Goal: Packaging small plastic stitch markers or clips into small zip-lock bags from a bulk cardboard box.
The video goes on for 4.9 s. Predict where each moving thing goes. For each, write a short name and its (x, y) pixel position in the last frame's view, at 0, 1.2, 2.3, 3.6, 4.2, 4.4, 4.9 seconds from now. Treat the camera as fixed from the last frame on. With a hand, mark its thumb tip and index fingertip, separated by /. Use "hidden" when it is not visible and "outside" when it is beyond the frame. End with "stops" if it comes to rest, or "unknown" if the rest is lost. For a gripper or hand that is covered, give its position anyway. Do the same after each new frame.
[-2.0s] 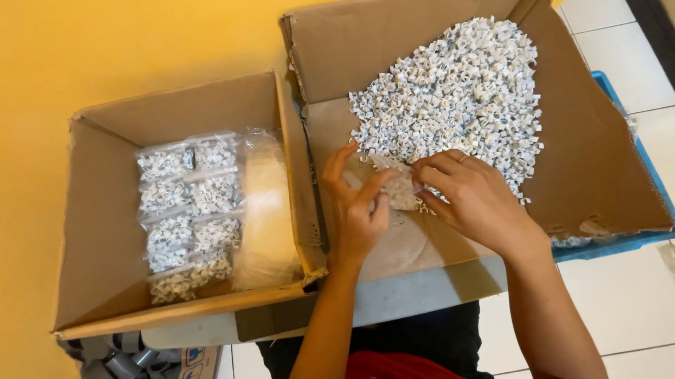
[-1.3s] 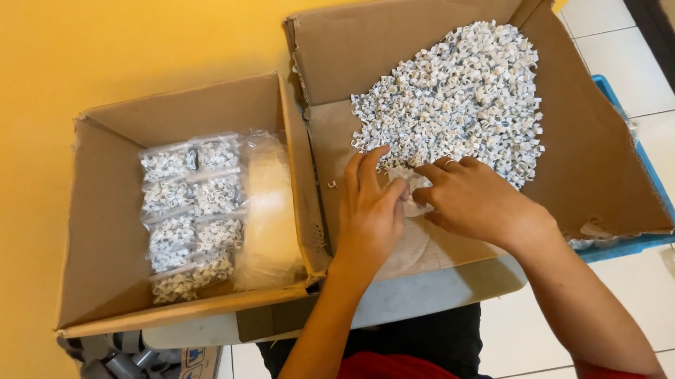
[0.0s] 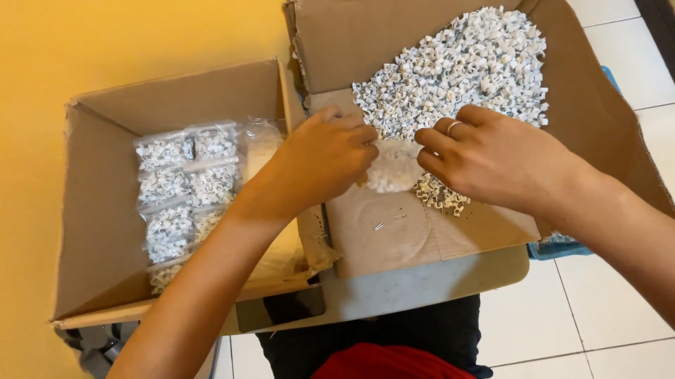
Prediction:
small clear zip-lock bag of white clips: (393, 168) (381, 178) (385, 167) (377, 161) stops
left hand: (352, 155)/(360, 161) (363, 153)/(354, 166) (360, 156)/(364, 152) (356, 153)/(360, 136) (355, 149)/(357, 150) (355, 149)/(360, 147) (355, 146)/(362, 142)
right hand: (447, 147)/(452, 164) (436, 161)/(439, 169) (421, 150)/(420, 140) (409, 151)/(405, 138) (421, 149)/(418, 148) (421, 152)/(419, 151) (414, 157)/(413, 147)

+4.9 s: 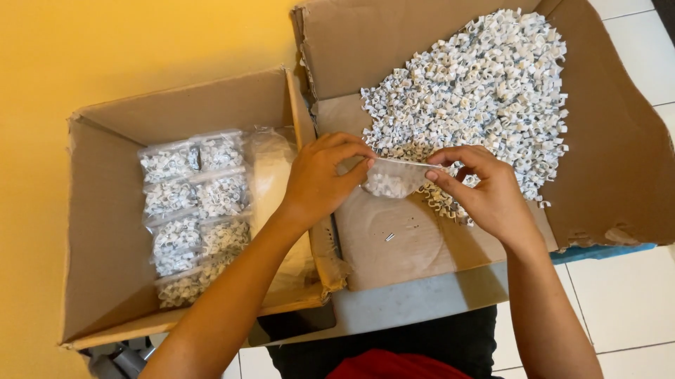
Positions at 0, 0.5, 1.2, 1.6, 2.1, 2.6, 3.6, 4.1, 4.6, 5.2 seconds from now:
left hand: (368, 163)/(376, 158) (371, 165)/(373, 163) (375, 146)/(380, 144) (378, 155)/(378, 156) (378, 158)/(377, 161) (377, 157)/(375, 158) (374, 170)/(372, 154) (376, 165)/(382, 157) (382, 164)/(385, 157) (376, 152)/(379, 155)
right hand: (430, 174)/(430, 163) (440, 169)/(435, 166) (448, 155)/(443, 163) (441, 164)/(442, 172) (436, 169)/(440, 162) (436, 170)/(426, 164) (429, 178)/(432, 167) (428, 176)/(426, 166) (438, 166)/(432, 161) (437, 159)/(434, 162)

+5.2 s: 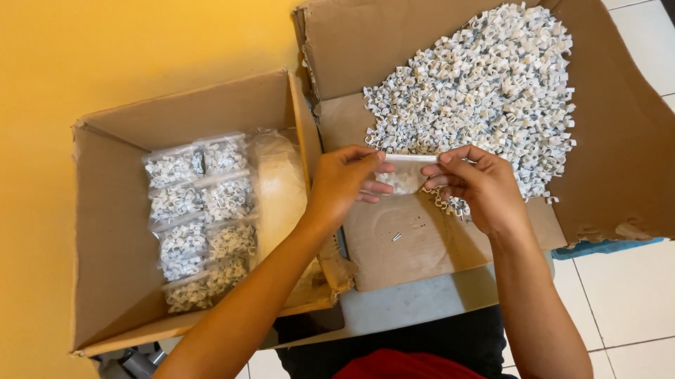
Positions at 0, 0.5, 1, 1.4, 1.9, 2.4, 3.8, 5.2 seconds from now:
left hand: (382, 153)/(384, 155) (380, 163)/(377, 162) (376, 168)/(374, 149) (377, 161)/(381, 156) (385, 167)/(385, 157) (382, 165)/(385, 159) (376, 172)/(372, 163) (393, 174)/(391, 167)
right hand: (443, 158)/(440, 161) (430, 170)/(434, 172) (426, 175)/(423, 165) (424, 181)/(419, 168) (430, 173)/(425, 169) (434, 181)/(433, 177) (424, 182)/(419, 170) (438, 181)/(434, 177)

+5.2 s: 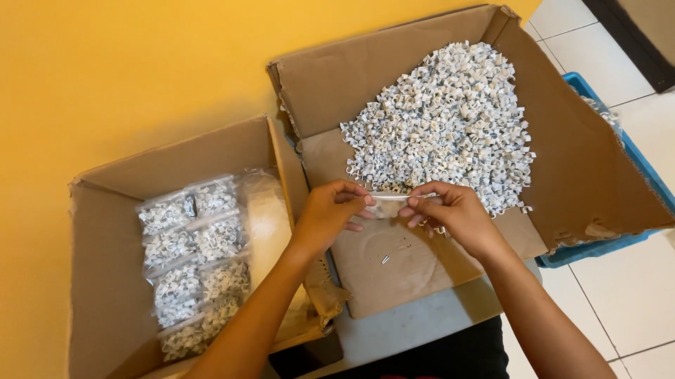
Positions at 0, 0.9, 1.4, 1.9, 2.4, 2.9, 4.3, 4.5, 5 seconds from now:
small clear zip-lock bag of white clips: (387, 204) (385, 202) (377, 202) (373, 208) (373, 209) (377, 209) (389, 213) (386, 208) (374, 205)
left hand: (370, 199)/(368, 193) (368, 199)/(366, 199) (362, 204)/(349, 191) (360, 203)/(359, 192) (363, 202)/(362, 193) (360, 199)/(361, 190) (377, 207)/(376, 207) (372, 204)/(371, 205) (366, 200)/(368, 203)
right hand: (412, 201)/(409, 198) (417, 199)/(414, 203) (404, 209)/(410, 205) (402, 220)/(390, 211) (394, 229)/(387, 207) (402, 207)/(395, 203) (408, 204)/(405, 205) (413, 227)/(415, 210) (383, 256)/(384, 251)

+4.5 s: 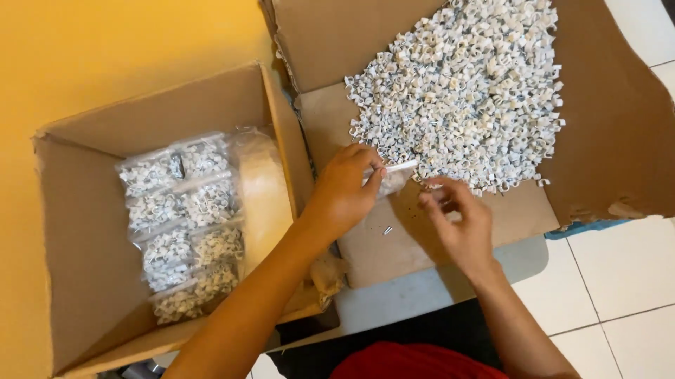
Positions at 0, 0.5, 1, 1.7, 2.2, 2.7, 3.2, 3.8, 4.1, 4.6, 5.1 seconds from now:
small clear zip-lock bag of white clips: (394, 178) (381, 174) (382, 173) (383, 174) (383, 174) (383, 175) (384, 175) (385, 174) (390, 178) (385, 181) (366, 175)
tiny metal nails: (387, 231) (387, 231) (387, 231) (387, 231) (387, 231) (385, 226) (382, 221) (385, 203) (387, 202) (389, 199) (392, 196)
left hand: (379, 173)/(378, 174) (373, 169)/(375, 172) (370, 169)/(374, 173) (370, 171)/(374, 173) (370, 170)/(375, 173) (371, 171)/(374, 174) (371, 171)/(374, 174) (370, 171)/(374, 173) (373, 180)/(376, 184) (368, 175)/(372, 179) (352, 156)/(353, 159)
right hand: (423, 199)/(426, 181) (387, 228)/(388, 223) (385, 231)/(389, 227) (392, 228)/(401, 227) (393, 234)/(400, 228) (397, 234)/(401, 229) (387, 231)/(388, 223) (389, 211)/(391, 208) (386, 199)/(386, 198) (381, 198)/(382, 200) (400, 202)/(397, 201)

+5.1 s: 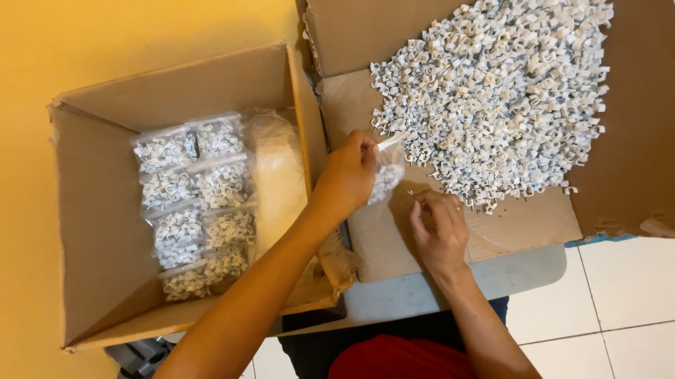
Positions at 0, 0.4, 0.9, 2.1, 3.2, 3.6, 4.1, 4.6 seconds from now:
small clear zip-lock bag of white clips: (387, 171) (407, 172) (395, 166) (410, 187) (429, 197) (431, 202) (415, 197) (417, 199)
left hand: (375, 150)/(375, 153) (393, 169)/(392, 168) (384, 154)/(386, 154) (390, 182)/(388, 181) (411, 192)/(417, 185) (408, 189)/(414, 186) (392, 184)/(393, 180) (398, 191)/(398, 185)
right hand: (419, 200)/(416, 200) (401, 189)/(400, 187) (423, 202)/(421, 200) (440, 180)/(442, 175) (461, 176)/(452, 186) (465, 186)/(460, 165) (462, 196)/(458, 193) (450, 192)/(450, 184)

